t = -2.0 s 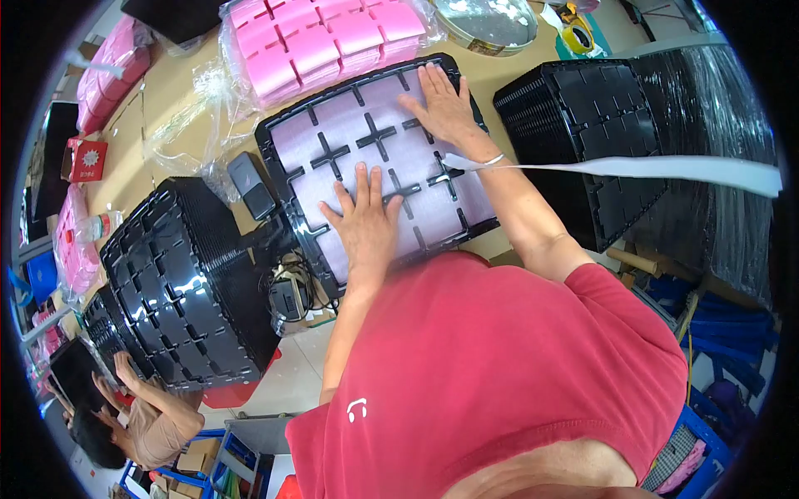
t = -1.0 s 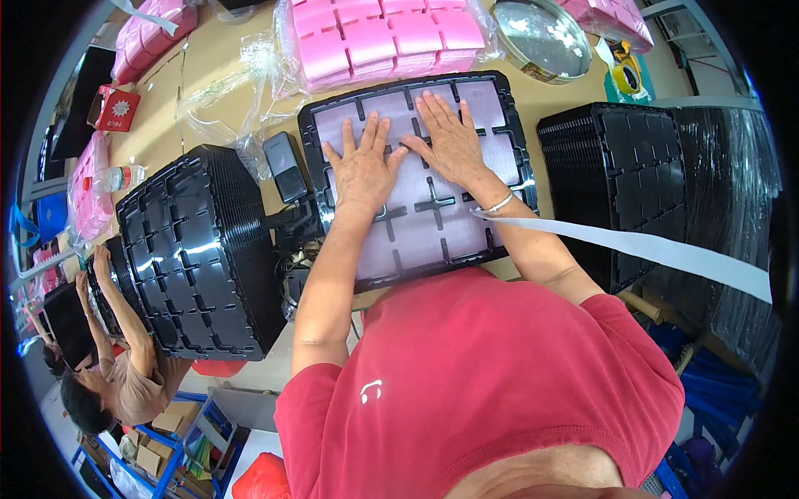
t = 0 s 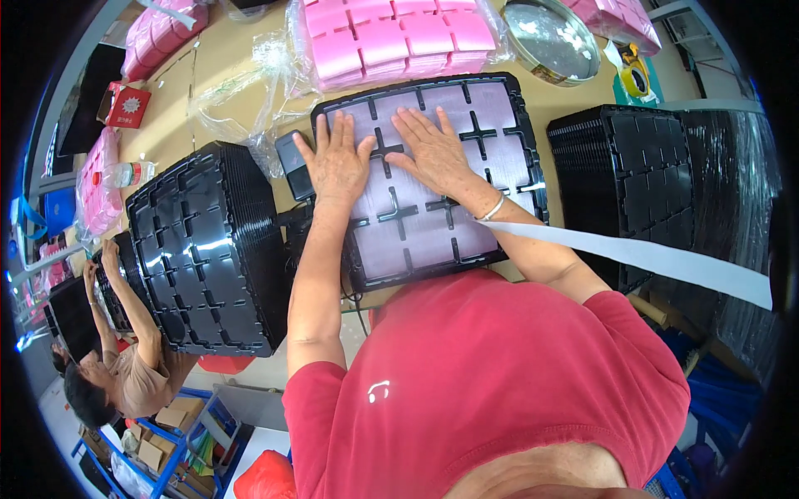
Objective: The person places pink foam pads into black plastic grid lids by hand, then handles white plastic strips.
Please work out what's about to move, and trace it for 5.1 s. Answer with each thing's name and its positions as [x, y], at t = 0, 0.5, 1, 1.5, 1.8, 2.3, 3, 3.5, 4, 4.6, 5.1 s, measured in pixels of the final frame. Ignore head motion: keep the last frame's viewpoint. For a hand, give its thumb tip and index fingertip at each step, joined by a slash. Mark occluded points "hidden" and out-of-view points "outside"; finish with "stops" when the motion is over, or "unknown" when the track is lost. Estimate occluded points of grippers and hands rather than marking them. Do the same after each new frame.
black plastic grid lid with pink foam pad: [431, 177] [431, 177] [431, 177] [431, 177] [431, 177] [436, 170] [432, 168] [429, 169] [431, 166] [432, 160] [684, 191]
left hand: [371, 141]/[345, 117] [354, 135]/[337, 116] [355, 140]/[332, 118] [353, 137]/[334, 121] [347, 142]/[330, 123] [369, 230]/[327, 198] [367, 240]/[335, 201] [349, 232]/[322, 204] [355, 237]/[332, 207] [352, 234]/[332, 204] [321, 235]/[310, 207]
right hand: [389, 157]/[396, 115] [380, 151]/[391, 106] [394, 144]/[418, 97] [472, 107]/[496, 82] [475, 105]/[492, 82] [539, 194]/[547, 180] [541, 202]/[543, 188] [540, 181]/[530, 183] [512, 210]/[538, 184] [532, 195]/[539, 183] [743, 374]/[751, 358]

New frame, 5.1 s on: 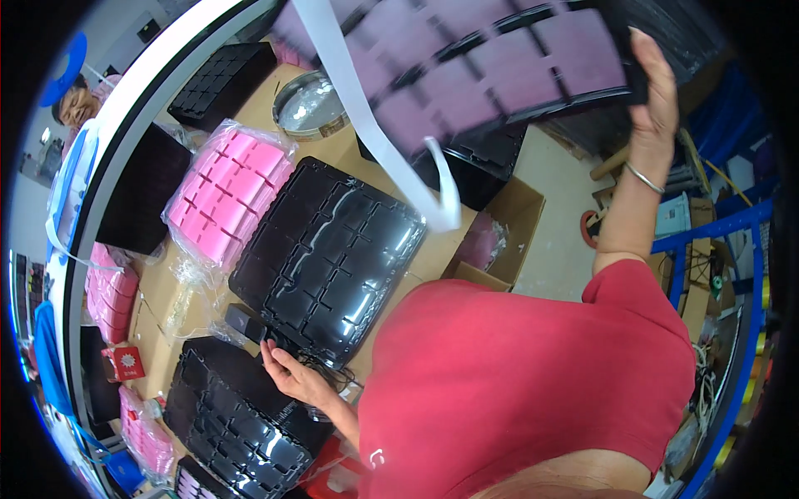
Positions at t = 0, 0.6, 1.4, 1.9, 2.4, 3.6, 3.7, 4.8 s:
black plastic grid lid with pink foam pad: [468, 62] [442, 94] [457, 99] [472, 84] stops
long white plastic strip: [365, 119] [365, 119] [365, 119] [365, 119] outside [475, 45] [477, 49] [528, 81]
left hand: [271, 350]/[259, 341] [329, 309]/[321, 299] [329, 323]/[322, 315] [332, 298]/[316, 286] [327, 88]/[275, 63] [413, 213]/[416, 192] [410, 211]/[414, 191] [422, 194]/[420, 175]
right hand: [641, 41]/[630, 26] [473, 173]/[473, 162] [476, 166]/[472, 150] [464, 169]/[468, 153] [330, 34]/[325, 16] [311, 177]/[313, 173] stops

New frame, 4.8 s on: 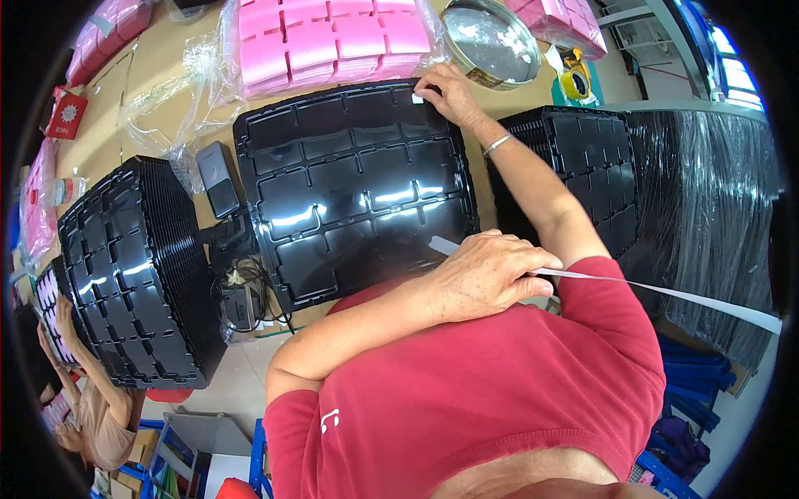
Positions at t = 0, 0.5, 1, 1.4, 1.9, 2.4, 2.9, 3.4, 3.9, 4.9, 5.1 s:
long white plastic strip: [655, 289] [665, 286] [549, 194] [602, 152] [687, 190] [545, 219] [516, 194] [584, 142] [584, 221] [642, 255] [625, 209]
small white adhesive tab: [417, 99] [439, 90] [485, 268] hidden hidden hidden hidden hidden hidden hidden hidden
small white adhesive tab: hidden hidden hidden hidden hidden hidden hidden hidden hidden [438, 166] [363, 127]
left hand: [546, 291]/[554, 265] [553, 305]/[563, 276] [533, 242]/[539, 220] [520, 243]/[523, 228] [521, 246]/[521, 232] [485, 304]/[497, 230] [495, 270]/[495, 254] [483, 255]/[487, 240] [535, 336]/[534, 328] [530, 335]/[524, 327] [509, 307]/[503, 302]
right hand: [416, 95]/[418, 91] [449, 91]/[451, 87] [496, 270]/[497, 266] [500, 282]/[499, 279] [689, 280]/[705, 241] [491, 280]/[490, 285] [498, 280]/[505, 263] [498, 268]/[504, 271] [581, 229]/[580, 221] [442, 164]/[446, 156] [369, 120]/[373, 110]

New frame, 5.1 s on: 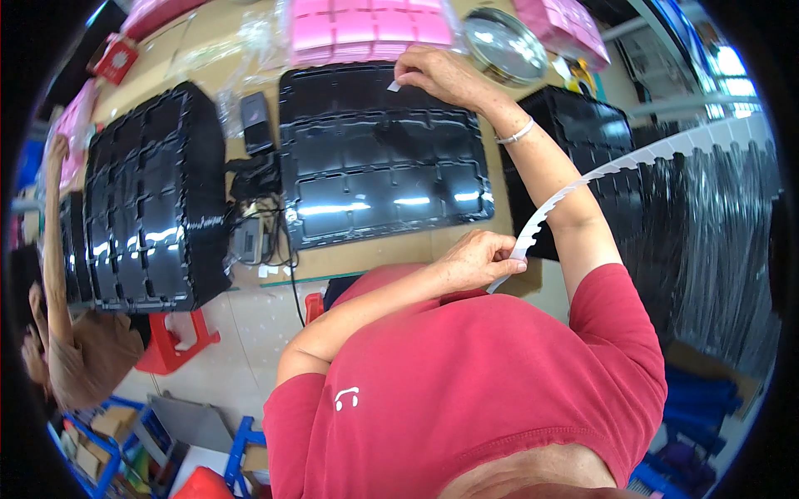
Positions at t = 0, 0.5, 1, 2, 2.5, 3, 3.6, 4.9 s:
long white plastic strip: [624, 162] [585, 116] [605, 123] [627, 165] [567, 163] [534, 142] [567, 208] [591, 219]
small white adhesive tab: [393, 86] [315, 89] [313, 88] [322, 71] [508, 256] hidden hidden hidden
left hand: [521, 265]/[514, 264] [488, 208]/[474, 215] [487, 203]/[473, 210] [492, 219]/[482, 218] [488, 226]/[479, 226] [509, 233]/[502, 232] [514, 242]/[510, 238] [511, 252]/[509, 249]
right hand: [399, 80]/[402, 74] [310, 84]/[311, 78] [316, 93]/[312, 81] [337, 64]/[339, 61] [516, 256]/[518, 254] [527, 273]/[524, 268] [521, 257]/[526, 258] [522, 257]/[518, 255]

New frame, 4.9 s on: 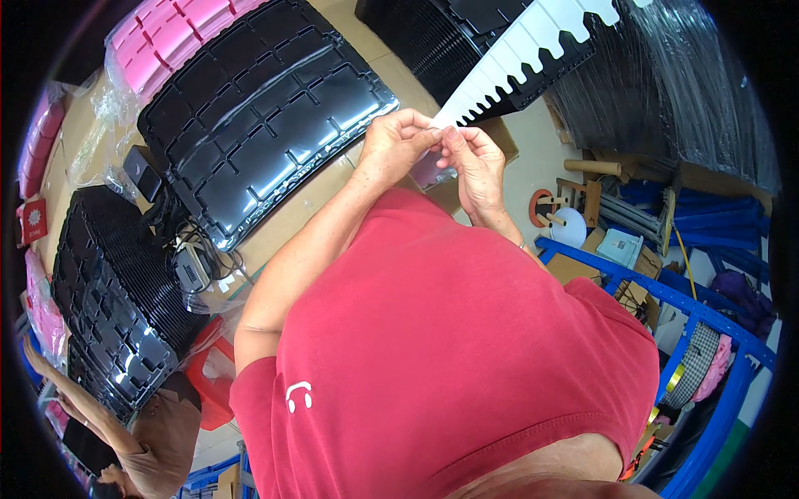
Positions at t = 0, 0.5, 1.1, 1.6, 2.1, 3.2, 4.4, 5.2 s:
long white plastic strip: [512, 52] [515, 57] [508, 58] [486, 64] [583, 55] [593, 48] [539, 35] [438, 41]
small white adhesive tab: hidden hidden hidden [525, 94] [365, 103] [356, 104] hidden hidden
left hand: [438, 131]/[436, 129] [451, 127]/[452, 128] [470, 120]/[472, 121] [482, 138]/[480, 147] [500, 185]/[484, 190] [490, 152]/[473, 161] [464, 138]/[461, 144] [428, 117]/[429, 112]
right hand: [450, 130]/[447, 131] [462, 127]/[462, 124] [467, 135]/[473, 130] [517, 108]/[523, 101] [364, 97]/[362, 89] [361, 105]/[355, 93] [474, 136]/[478, 133] [435, 117]/[439, 106]

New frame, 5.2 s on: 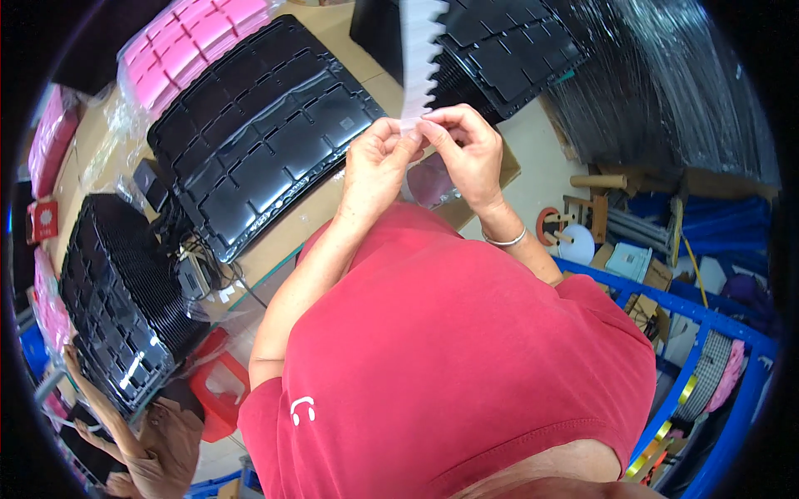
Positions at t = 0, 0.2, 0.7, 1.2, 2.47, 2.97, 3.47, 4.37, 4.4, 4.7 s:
long white plastic strip: [419, 56] [453, 50] [436, 36] [536, 40] [539, 25] outside outside outside outside outside
small white adhesive tab: hidden hidden [401, 153] [275, 142] [235, 221] [241, 215] [245, 216] [438, 162] [446, 169] hidden
left hand: [415, 131]/[416, 126] [413, 140]/[417, 133] [400, 114]/[405, 127] [416, 190]/[422, 186] [389, 180]/[388, 182] [376, 166]/[377, 167] [374, 162]/[377, 165] [377, 153]/[377, 139] [379, 150]/[378, 129] [312, 125]/[306, 95]
right hand: [420, 130]/[424, 120] [423, 148]/[428, 146] [413, 157]/[410, 157] [290, 131]/[287, 127] [230, 219]/[229, 210] [243, 213]/[235, 205] [239, 214]/[237, 207] [451, 159]/[447, 154] [465, 169]/[461, 162] [331, 157]/[317, 152]

